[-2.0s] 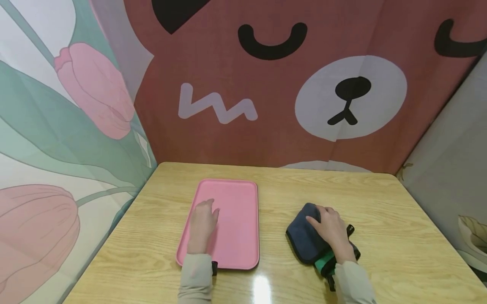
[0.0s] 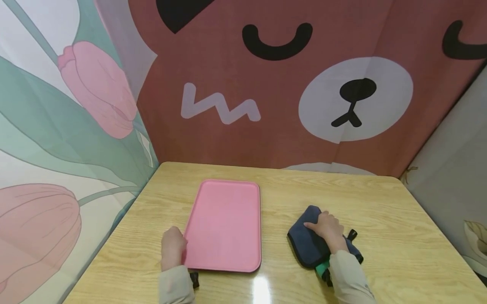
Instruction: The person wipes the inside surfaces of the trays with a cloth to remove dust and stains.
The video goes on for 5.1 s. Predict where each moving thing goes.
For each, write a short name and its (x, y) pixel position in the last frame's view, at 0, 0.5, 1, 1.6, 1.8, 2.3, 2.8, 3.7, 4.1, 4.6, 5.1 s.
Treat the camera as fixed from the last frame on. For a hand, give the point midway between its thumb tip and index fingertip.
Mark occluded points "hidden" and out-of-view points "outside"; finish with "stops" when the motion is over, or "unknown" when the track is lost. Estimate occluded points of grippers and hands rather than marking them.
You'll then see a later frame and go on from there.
pink plastic tray: (225, 222) (223, 222) (221, 221) (221, 224) (221, 224) (222, 220) (233, 213) (254, 216) (264, 221) (280, 229) (291, 236)
dark gray and green cloth: (319, 241) (315, 235) (312, 227) (312, 229) (312, 229) (311, 233) (313, 232) (315, 235) (308, 237) (297, 233) (288, 225)
left hand: (184, 245) (180, 235) (184, 227) (191, 224) (193, 222) (195, 215) (203, 214) (226, 222) (236, 226) (251, 229) (261, 238)
right hand: (317, 222) (315, 211) (322, 202) (323, 201) (324, 202) (323, 202) (328, 200) (321, 196) (311, 196) (297, 194) (286, 186)

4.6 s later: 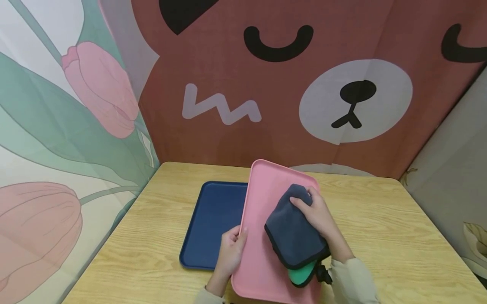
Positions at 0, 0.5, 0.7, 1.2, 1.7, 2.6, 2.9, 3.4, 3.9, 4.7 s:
pink plastic tray: (280, 229) (291, 236) (296, 238) (302, 240) (305, 240) (305, 241) (304, 241) (297, 238) (291, 235) (287, 232)
dark gray and green cloth: (297, 233) (288, 225) (290, 225) (292, 222) (296, 221) (299, 220) (304, 220) (311, 222) (321, 225) (330, 231)
left hand: (251, 229) (261, 237) (264, 240) (270, 242) (274, 246) (271, 249) (271, 249) (266, 244) (263, 240) (259, 238)
right hand: (297, 195) (286, 186) (286, 184) (292, 185) (293, 182) (296, 180) (301, 182) (309, 185) (322, 188) (334, 194)

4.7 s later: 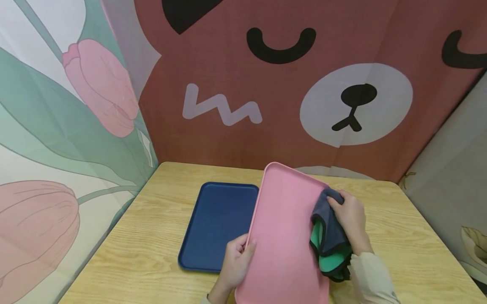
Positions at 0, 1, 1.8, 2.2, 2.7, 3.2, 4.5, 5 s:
dark gray and green cloth: (330, 233) (318, 230) (298, 225) (289, 225) (283, 228) (284, 228) (304, 233) (314, 234)
left hand: (260, 240) (261, 241) (263, 242) (265, 244) (267, 249) (267, 249) (260, 241) (259, 240)
right hand: (335, 196) (322, 192) (300, 187) (289, 187) (279, 191) (280, 188) (302, 194) (314, 195)

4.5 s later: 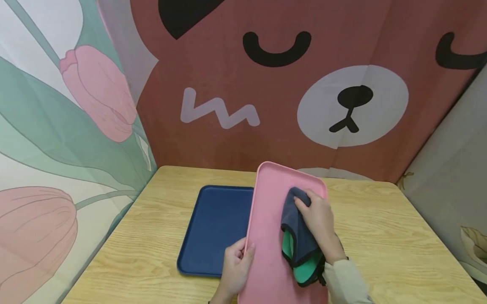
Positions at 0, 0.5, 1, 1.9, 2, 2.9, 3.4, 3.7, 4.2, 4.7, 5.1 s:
dark gray and green cloth: (303, 235) (312, 236) (321, 238) (311, 239) (308, 239) (287, 240) (279, 242) (276, 245) (276, 246) (278, 246) (282, 247)
right hand: (300, 195) (312, 197) (323, 199) (314, 200) (309, 201) (284, 202) (272, 204) (264, 205) (262, 207) (264, 205) (269, 205)

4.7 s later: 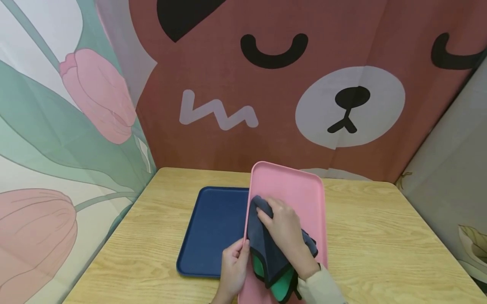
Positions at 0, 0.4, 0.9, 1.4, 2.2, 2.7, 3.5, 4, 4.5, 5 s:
pink plastic tray: (285, 232) (283, 231) (278, 228) (275, 227) (270, 225) stops
dark gray and green cloth: (276, 246) (280, 247) (291, 246) (302, 247) (313, 245) (311, 245) (297, 250) (287, 253) (280, 256) (270, 259)
left hand: (255, 243) (252, 246) (248, 242) (246, 243) (242, 241) (242, 241) (242, 237) stops
right hand: (262, 205) (268, 205) (282, 204) (295, 206) (308, 207) (306, 209) (292, 210) (281, 215) (273, 217) (258, 222)

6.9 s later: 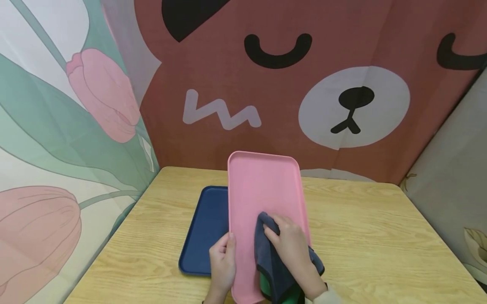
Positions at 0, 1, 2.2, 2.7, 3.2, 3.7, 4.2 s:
dark gray and green cloth: (282, 259) (302, 256) (307, 257) (302, 257) (297, 259) (290, 260) (284, 261)
right hand: (269, 222) (291, 218) (299, 219) (294, 220) (288, 222) (280, 224) (272, 225)

